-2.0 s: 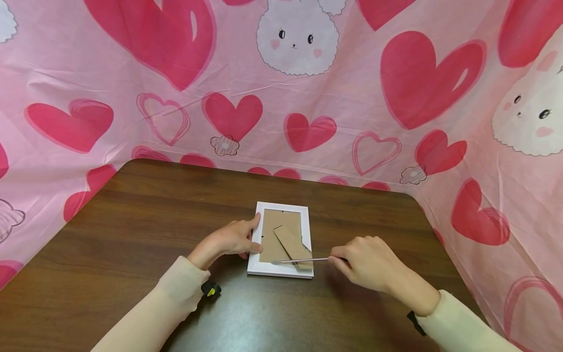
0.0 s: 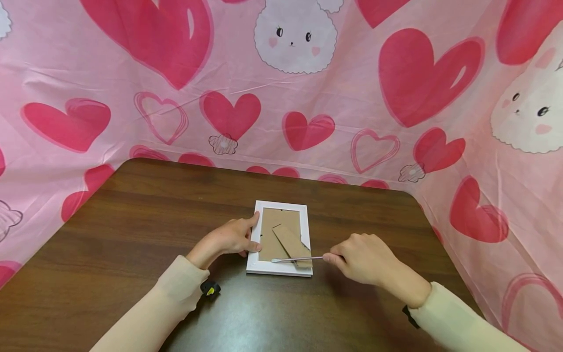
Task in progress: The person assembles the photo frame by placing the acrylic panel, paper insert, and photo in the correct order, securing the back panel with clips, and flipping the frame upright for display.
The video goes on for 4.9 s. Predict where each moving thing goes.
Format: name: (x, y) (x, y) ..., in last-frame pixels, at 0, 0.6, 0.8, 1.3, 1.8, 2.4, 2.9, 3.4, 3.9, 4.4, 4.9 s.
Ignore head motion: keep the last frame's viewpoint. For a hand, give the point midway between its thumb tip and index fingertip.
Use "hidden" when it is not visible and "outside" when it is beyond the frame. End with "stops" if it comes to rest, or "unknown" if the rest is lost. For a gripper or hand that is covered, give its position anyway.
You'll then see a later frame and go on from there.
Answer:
screwdriver with black and yellow handle: (325, 257) (325, 257) (324, 256) (324, 258) (323, 261) (322, 265) (321, 267) (343, 254) (353, 247) (350, 252) (349, 252)
right hand: (332, 265) (330, 265) (331, 265) (326, 265) (330, 273) (331, 277) (330, 281) (347, 266) (353, 255) (351, 259) (350, 260)

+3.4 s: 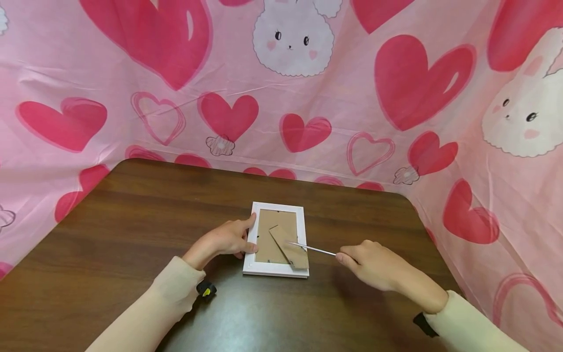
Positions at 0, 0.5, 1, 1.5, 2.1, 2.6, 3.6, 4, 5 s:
screwdriver with black and yellow handle: (339, 255) (349, 248) (346, 253) (345, 253) (345, 251) (343, 248) (343, 245) (341, 245) (339, 249)
right hand: (343, 266) (349, 256) (346, 260) (346, 261) (346, 261) (350, 260) (352, 255) (351, 255) (348, 259)

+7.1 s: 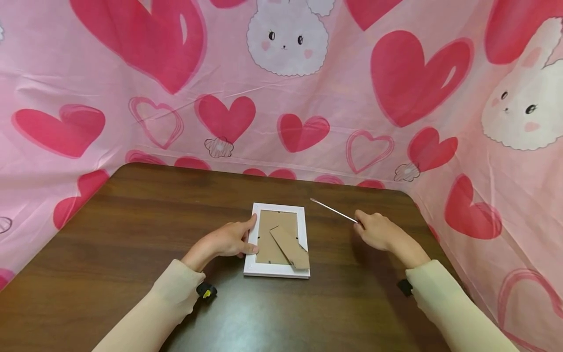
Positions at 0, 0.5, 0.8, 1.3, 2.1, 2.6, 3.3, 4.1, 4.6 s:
left hand: (256, 235) (256, 236) (256, 235) (256, 235) (256, 233) (251, 244) (252, 265) stops
right hand: (359, 228) (352, 224) (350, 222) (350, 221) (347, 215) (329, 199) (308, 195) (300, 200) (297, 203)

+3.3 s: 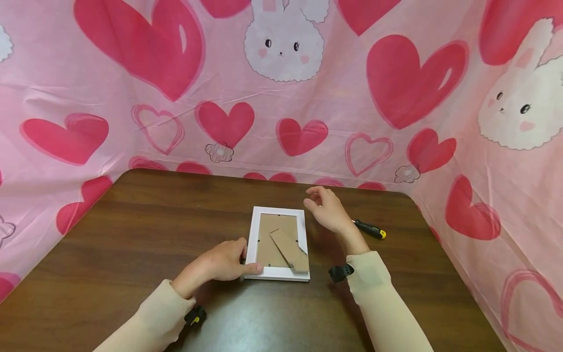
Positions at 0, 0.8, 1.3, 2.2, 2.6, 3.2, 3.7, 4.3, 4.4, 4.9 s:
white photo frame: (278, 242) (278, 242) (277, 241) (274, 229) (271, 225) (267, 218) (270, 218) (278, 219) (279, 220) (285, 222)
left hand: (252, 268) (251, 271) (251, 270) (248, 244) (248, 234) (251, 225) (259, 228) (275, 236) (277, 237) (283, 240)
right hand: (307, 198) (299, 203) (297, 206) (301, 200) (301, 196) (303, 192) (306, 190) (307, 188) stops

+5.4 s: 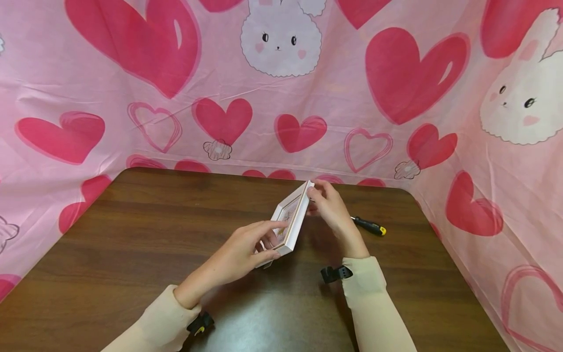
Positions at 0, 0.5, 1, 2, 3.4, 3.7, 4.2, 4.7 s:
white photo frame: (289, 220) (290, 224) (290, 227) (287, 232) (281, 236) (280, 236) (279, 236) hidden
left hand: (284, 243) (280, 252) (271, 251) (262, 250) (258, 252) stops
right hand: (310, 185) (313, 190) (315, 192) (310, 202) (303, 215) stops

